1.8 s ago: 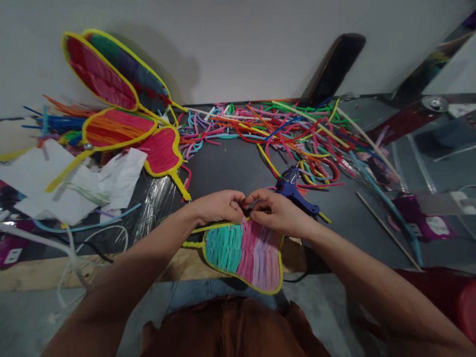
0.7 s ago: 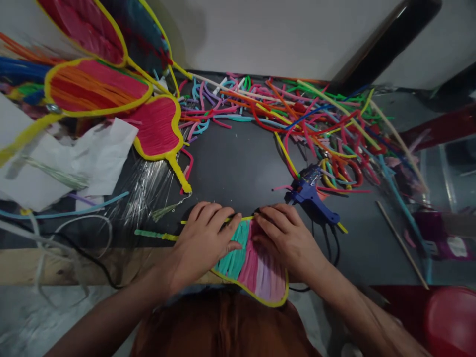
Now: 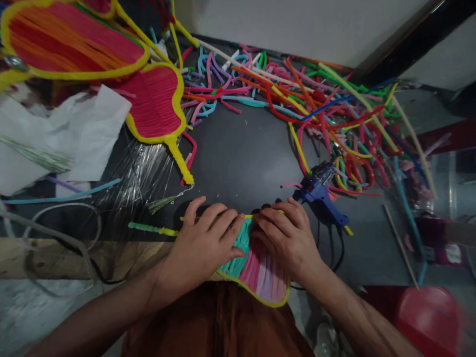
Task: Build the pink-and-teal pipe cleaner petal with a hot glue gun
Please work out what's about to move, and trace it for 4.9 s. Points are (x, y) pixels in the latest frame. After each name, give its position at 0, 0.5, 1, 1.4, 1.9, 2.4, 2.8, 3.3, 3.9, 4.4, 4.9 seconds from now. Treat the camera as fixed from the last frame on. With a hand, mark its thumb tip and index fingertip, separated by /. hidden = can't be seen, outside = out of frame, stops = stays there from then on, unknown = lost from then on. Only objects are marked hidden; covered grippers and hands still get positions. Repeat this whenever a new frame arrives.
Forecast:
pink-and-teal pipe cleaner petal: (251, 260) (245, 260) (245, 261) (245, 261) (241, 267) (247, 260) (249, 260) stops
blue hot glue gun: (321, 193) (321, 193) (321, 193) (321, 193) (321, 193) (321, 193) (321, 193) (320, 193) (383, 207) (301, 237) (298, 235)
long yellow pipe cleaner: (299, 150) (299, 150) (299, 150) (299, 150) (299, 150) (299, 150) (299, 150) (299, 150) (342, 180) (312, 166) (312, 166)
left hand: (240, 249)/(242, 219) (216, 219)/(225, 217) (223, 228)/(222, 221) (222, 230)/(222, 222) (224, 244)/(225, 222) (224, 243)/(223, 223) (224, 245)/(233, 218) (224, 239)/(234, 222) (224, 239)/(246, 217) (225, 231)/(245, 216) (226, 233)/(244, 218)
right hand: (255, 229)/(252, 220) (248, 234)/(243, 220) (246, 232)/(241, 220) (254, 229)/(253, 210) (233, 243)/(233, 222) (261, 229)/(262, 205) (258, 230)/(256, 215) (313, 211)/(322, 189) (370, 220)/(381, 197) (306, 252)/(293, 231) (303, 248)/(289, 227)

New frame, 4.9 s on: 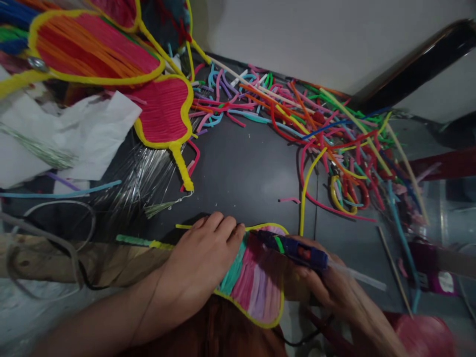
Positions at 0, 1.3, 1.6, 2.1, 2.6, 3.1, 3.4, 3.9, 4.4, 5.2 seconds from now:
blue hot glue gun: (295, 251) (323, 228) stops
left hand: (222, 243)/(241, 229) (226, 245)/(241, 232) (229, 243)/(240, 233) (230, 243)/(238, 234) (228, 247)/(245, 240) (228, 247)/(244, 240) (228, 249)/(244, 243) (231, 248)/(245, 242) stops
right hand: (299, 265)/(285, 242) (271, 256)/(284, 218) (246, 250)/(262, 204) (247, 246)/(265, 205) (247, 255)/(273, 203) (251, 248)/(266, 206) (251, 248)/(262, 203) (253, 250)/(271, 203) (256, 245)/(265, 210) (262, 250)/(271, 219)

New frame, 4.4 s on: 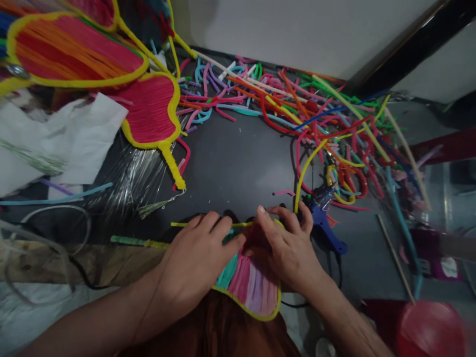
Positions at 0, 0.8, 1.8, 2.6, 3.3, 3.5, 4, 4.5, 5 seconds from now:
pink-and-teal pipe cleaner petal: (242, 270) (241, 271) (240, 272) (239, 273) (236, 275) (233, 275) (230, 281) (239, 269) (222, 267)
left hand: (225, 247)/(239, 240) (226, 244)/(242, 238) (224, 246)/(242, 236) (226, 248)/(233, 240) (214, 250)/(213, 223) (208, 247)/(208, 224) (207, 248)/(206, 233) (206, 246)/(210, 229) (194, 236)/(209, 215)
right hand: (251, 240)/(256, 205) (257, 244)/(263, 213) (269, 229)/(256, 210) (260, 230)/(242, 209) (250, 237)/(246, 209) (231, 241)/(226, 212) (236, 240)/(223, 219) (284, 303)/(274, 283) (277, 326)/(264, 315)

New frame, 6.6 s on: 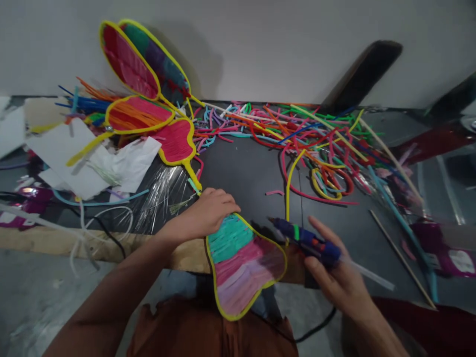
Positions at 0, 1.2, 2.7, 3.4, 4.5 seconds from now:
pink-and-teal pipe cleaner petal: (240, 263) (236, 259) (236, 259) (239, 259) (230, 258)
blue hot glue gun: (308, 241) (275, 239) (278, 240) (313, 208) (305, 206)
left hand: (229, 213)/(239, 215) (225, 207)/(234, 209) (228, 211)/(236, 211) (225, 213)/(234, 212) (221, 219)/(227, 215)
right hand: (305, 255)/(309, 221) (267, 247)/(269, 216) (269, 246)/(272, 217) (308, 221)/(310, 193) (250, 230)/(238, 219)

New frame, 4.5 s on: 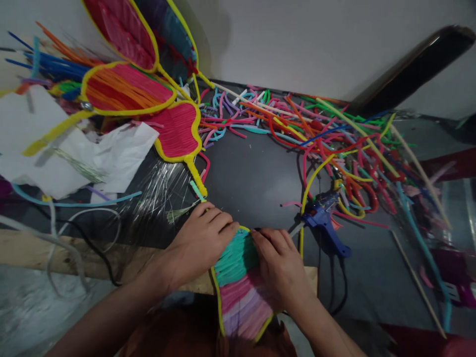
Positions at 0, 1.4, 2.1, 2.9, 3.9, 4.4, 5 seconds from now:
pink-and-teal pipe cleaner petal: (241, 282) (242, 288) (240, 288) (234, 289) (239, 286) (238, 286) (243, 290)
left hand: (230, 232)/(237, 227) (234, 245)/(237, 229) (218, 281)/(219, 258) (233, 256)/(247, 242) (249, 244)/(258, 236) stops
right hand: (263, 246)/(249, 232) (254, 249)/(250, 231) (245, 247)/(244, 233) (256, 263)/(256, 245) (266, 261)/(259, 249) (262, 259)/(259, 244) (280, 274)/(280, 261)

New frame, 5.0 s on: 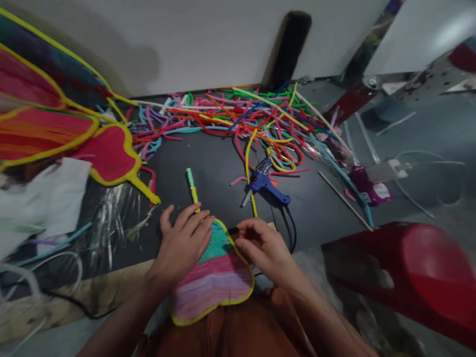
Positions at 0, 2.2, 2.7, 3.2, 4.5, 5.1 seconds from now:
pink-and-teal pipe cleaner petal: (214, 270) (202, 273) stops
blue hot glue gun: (266, 185) (258, 217) (262, 213) (255, 220) (243, 225) (248, 226)
left hand: (208, 228)/(215, 220) (197, 225)/(207, 212) (190, 219)/(195, 215) (157, 199)/(166, 177) (202, 232)/(203, 216) (202, 231)/(201, 217)
right hand: (236, 242)/(235, 232) (255, 230)/(248, 208) (261, 227)/(252, 211) (255, 233)/(246, 214) (243, 235)/(236, 210) (249, 234)/(240, 212)

